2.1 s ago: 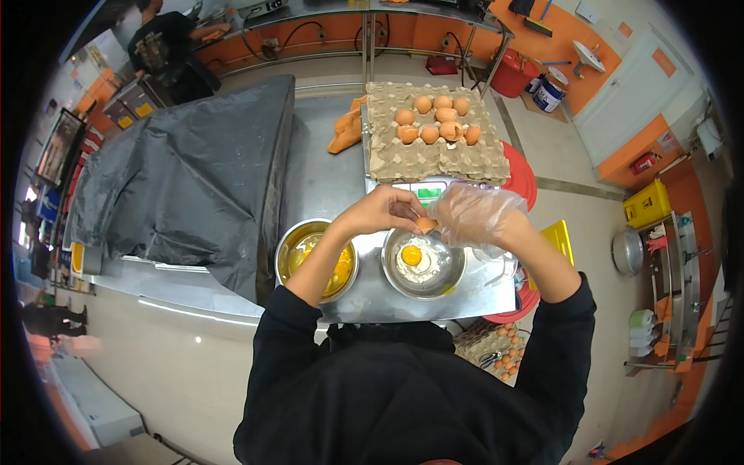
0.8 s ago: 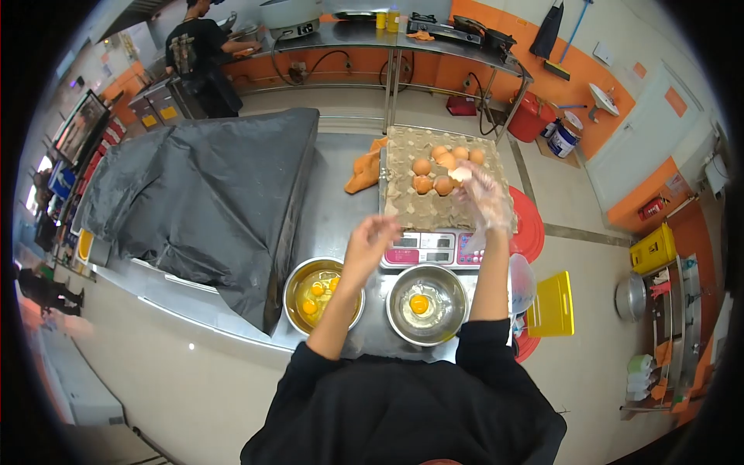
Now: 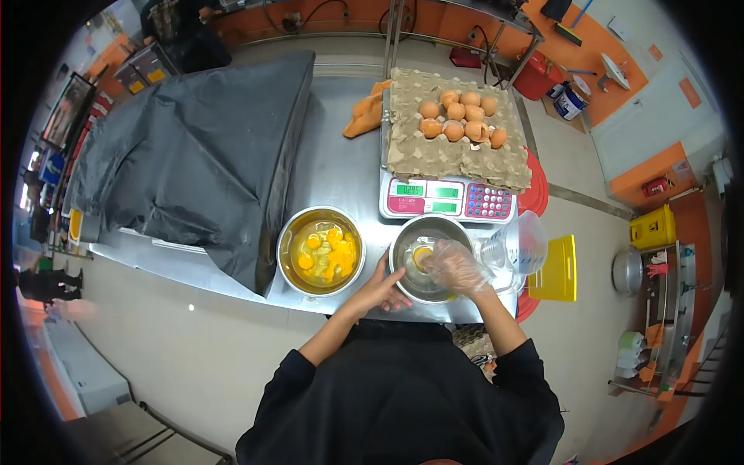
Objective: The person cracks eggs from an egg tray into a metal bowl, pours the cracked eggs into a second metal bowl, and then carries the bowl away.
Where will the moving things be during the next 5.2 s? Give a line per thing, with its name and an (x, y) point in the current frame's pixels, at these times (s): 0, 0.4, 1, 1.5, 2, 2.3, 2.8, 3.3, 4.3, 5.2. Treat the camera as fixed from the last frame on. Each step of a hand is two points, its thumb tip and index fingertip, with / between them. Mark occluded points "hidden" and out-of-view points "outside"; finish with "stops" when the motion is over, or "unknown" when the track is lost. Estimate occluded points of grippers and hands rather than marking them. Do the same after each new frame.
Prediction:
shiny steel mixing bowl: (430, 258) (430, 259) (431, 258) (417, 247) (289, 238) (292, 232) (317, 255) (314, 249) (417, 249) (422, 256)
brown egg: (429, 109) (429, 109) (429, 109) (429, 109) (429, 109) (429, 109) (429, 109) (427, 108) (424, 264) (427, 252)
left hand: (403, 269)/(387, 253) (389, 260)/(386, 254) (405, 282)/(393, 256) (385, 275)/(374, 243) (275, 284)/(244, 247) (282, 282)/(255, 250) (287, 283)/(282, 266) (298, 279)/(285, 269) (387, 266)/(377, 226) (390, 262)/(367, 235)
right hand: (426, 264)/(429, 261) (418, 270)/(421, 265) (435, 261)/(437, 256) (476, 234)/(470, 235) (444, 217)/(438, 214) (436, 219)/(432, 219) (488, 114)/(481, 114) (423, 105)/(422, 100) (420, 262)/(425, 258) (427, 260)/(424, 240)

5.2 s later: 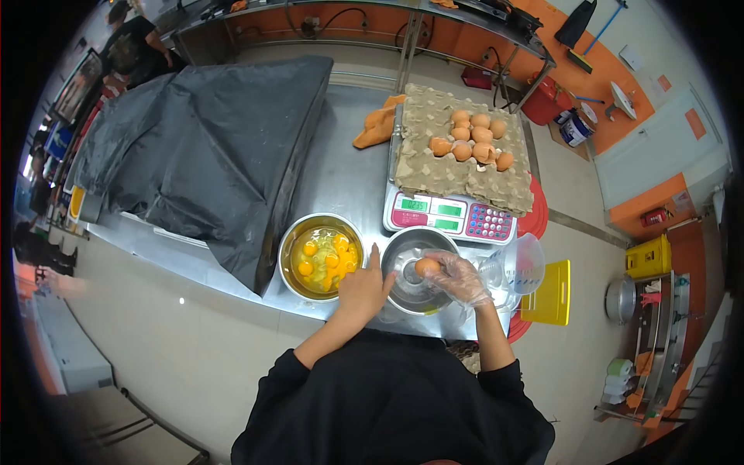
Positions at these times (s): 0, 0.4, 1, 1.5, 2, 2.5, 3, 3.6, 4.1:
shiny steel mixing bowl: (420, 270) (420, 270) (420, 270) (420, 270) (420, 270) (420, 270) (420, 270) (353, 254) (299, 229)
brown egg: (427, 267) (427, 267) (427, 264) (429, 265) (446, 258) (477, 137) (441, 128) stops
left hand: (390, 274)/(370, 245) (429, 275)/(427, 257) (413, 273)/(420, 252) (410, 272)/(416, 253) (436, 266)/(436, 243) (400, 254)/(397, 250) (394, 285)/(388, 305) (311, 273)/(314, 296) (274, 272)/(269, 275)
right hand: (426, 274)/(424, 255) (429, 274)/(429, 254) (444, 273)/(437, 254) (440, 274)/(441, 258) (453, 267)/(450, 249) (478, 142)/(483, 130) (478, 158)/(475, 151) (478, 113)/(480, 111) (451, 113)/(452, 110)

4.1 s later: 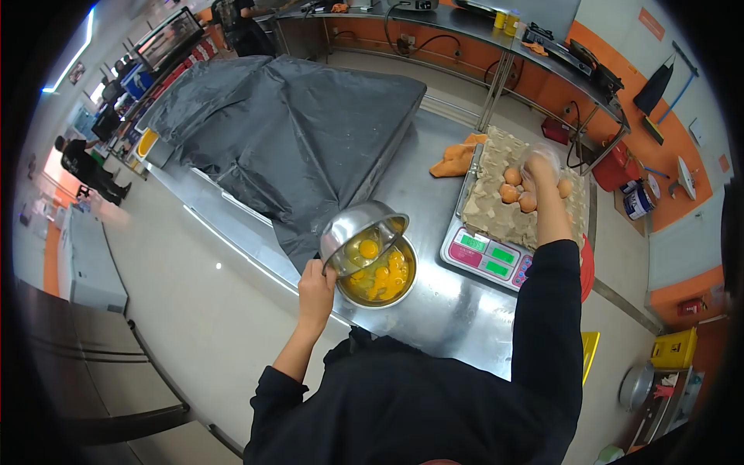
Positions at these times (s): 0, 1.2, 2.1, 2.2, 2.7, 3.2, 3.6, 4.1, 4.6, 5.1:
shiny steel mixing bowl: (364, 236) (335, 215) (466, 300) (466, 299) (466, 308) stops
brown egg: (529, 169) (504, 306) (462, 317) (468, 309) (458, 323) (473, 313) (474, 303) (471, 301) (472, 308) (479, 303)
left hand: (329, 266)/(323, 268) (300, 241)/(307, 260) (431, 296)/(422, 301) (432, 297)/(424, 301) (434, 301)/(424, 305) (458, 302)/(449, 277) (468, 311)/(475, 293) (469, 305)/(472, 292) (459, 309)/(471, 301) (463, 302)/(475, 294)
right hand: (525, 164)/(526, 161) (514, 314)/(505, 288) (460, 321)/(465, 308) (462, 317)/(468, 307) (452, 328)/(458, 316) (482, 303)/(472, 306) (479, 306)/(476, 294) (476, 304)/(477, 290) (482, 313)/(481, 298) (491, 316)/(497, 308)

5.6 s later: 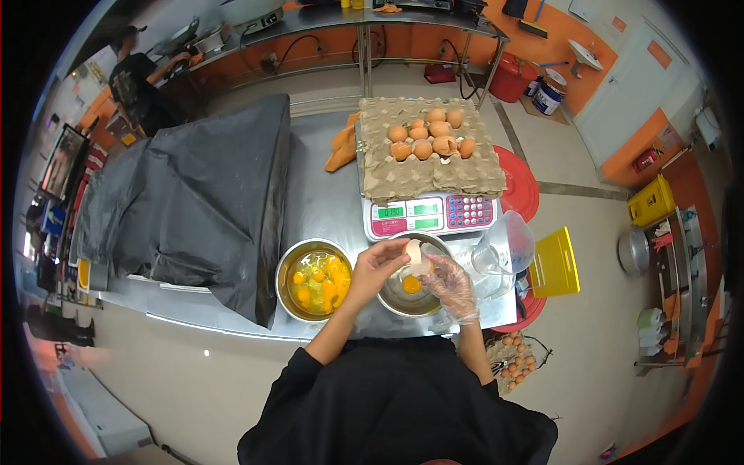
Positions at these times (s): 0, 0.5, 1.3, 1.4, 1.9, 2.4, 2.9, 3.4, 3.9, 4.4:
shiny steel mixing bowl: (414, 274) (414, 274) (415, 268) (404, 261) (285, 261) (287, 268) (273, 270) (206, 262) (305, 242) (406, 263)
brown egg: (415, 257) (432, 140) (394, 119) stops
brown egg: (436, 116) (436, 116) (436, 116) (436, 116) (436, 116) (435, 104) (434, 86) (437, 220) (388, 255) (410, 278)
left hand: (407, 259)/(408, 241) (383, 264)/(368, 243) (388, 286)/(381, 273) (376, 282)/(369, 269) (270, 299)/(237, 278) (283, 309)/(257, 296) (276, 307)/(236, 298) (222, 302)/(229, 292) (291, 291)/(264, 265) (376, 290)/(361, 248)
right hand: (422, 278)/(426, 255) (430, 152)/(441, 139) (460, 192)/(469, 185) (469, 187)/(476, 181) (430, 112)/(437, 107) (422, 117)/(432, 113) (440, 77)/(431, 80) (450, 218)/(430, 202) (385, 264)/(391, 225) (411, 286)/(405, 260)

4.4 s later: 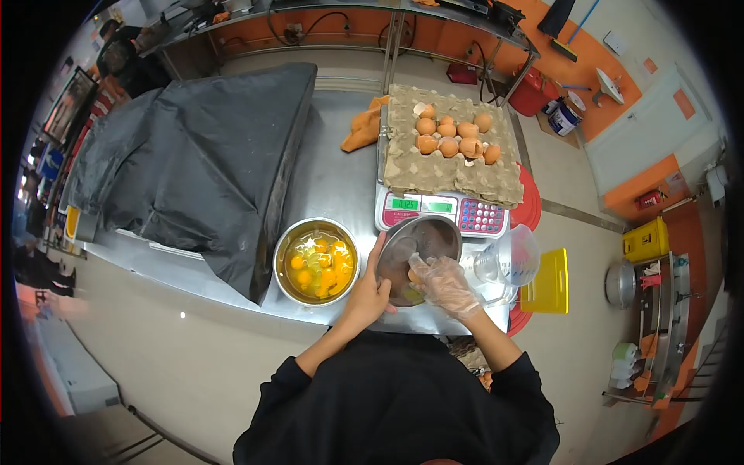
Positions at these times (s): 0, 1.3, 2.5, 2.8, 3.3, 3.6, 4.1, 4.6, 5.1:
shiny steel mixing bowl: (418, 259) (427, 268) (427, 268) (427, 268) (427, 268) (427, 268) (425, 267) (371, 260) (297, 247)
brown egg: (416, 274) (426, 263) (427, 262) (437, 254) (437, 260) (457, 226) (449, 112) stops
left hand: (383, 282)/(375, 236) (426, 271)/(429, 251) (417, 269)/(423, 251) (417, 265)/(427, 246) (424, 267)/(428, 237) (425, 237)/(409, 209) (401, 283)/(378, 257) (338, 296)/(327, 264) (272, 285)/(246, 251)
right hand: (416, 282)/(415, 255) (428, 267)/(426, 251) (441, 272)/(435, 247) (454, 267)/(441, 242) (441, 270)/(446, 248) (461, 236)/(465, 209) (450, 106)/(454, 97) (487, 137)/(487, 126) (493, 113)/(496, 107)

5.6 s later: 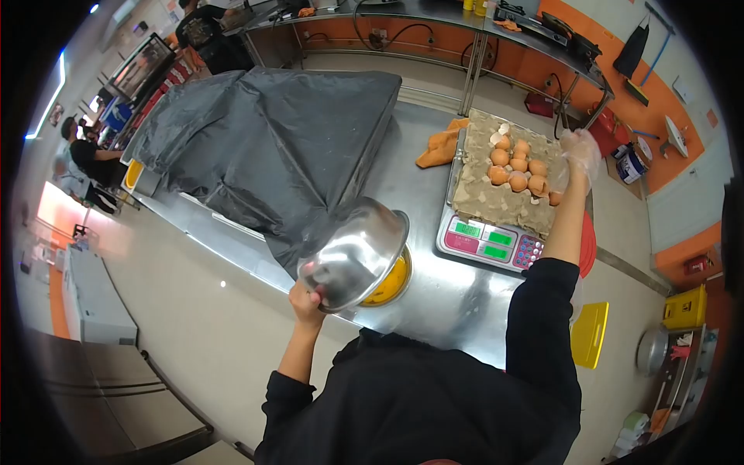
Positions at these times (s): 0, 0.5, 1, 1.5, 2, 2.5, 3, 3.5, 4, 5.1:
shiny steel mixing bowl: (355, 255) (297, 229) (398, 237) (476, 291) (475, 293) (469, 296) stops
brown egg: (566, 144) (530, 216) (508, 289) (472, 309) (470, 310) (478, 299) (488, 291) (484, 282) (479, 284) (501, 280)
left hand: (327, 289)/(307, 261) (305, 271)/(273, 256) (372, 280)/(354, 246) (438, 309)/(443, 263) (441, 306)/(447, 261) (428, 300)/(425, 274) (475, 295)/(483, 280) (476, 292)/(485, 269) (466, 287)/(482, 270) (495, 287)/(505, 269)
right hand: (563, 139)/(571, 141) (531, 213)/(539, 205) (514, 294)/(522, 267) (471, 315)/(470, 292) (469, 315)/(474, 293) (485, 294)/(478, 288) (488, 293)/(491, 278) (482, 292)/(490, 269) (483, 294)/(488, 270) (504, 288)/(504, 266)

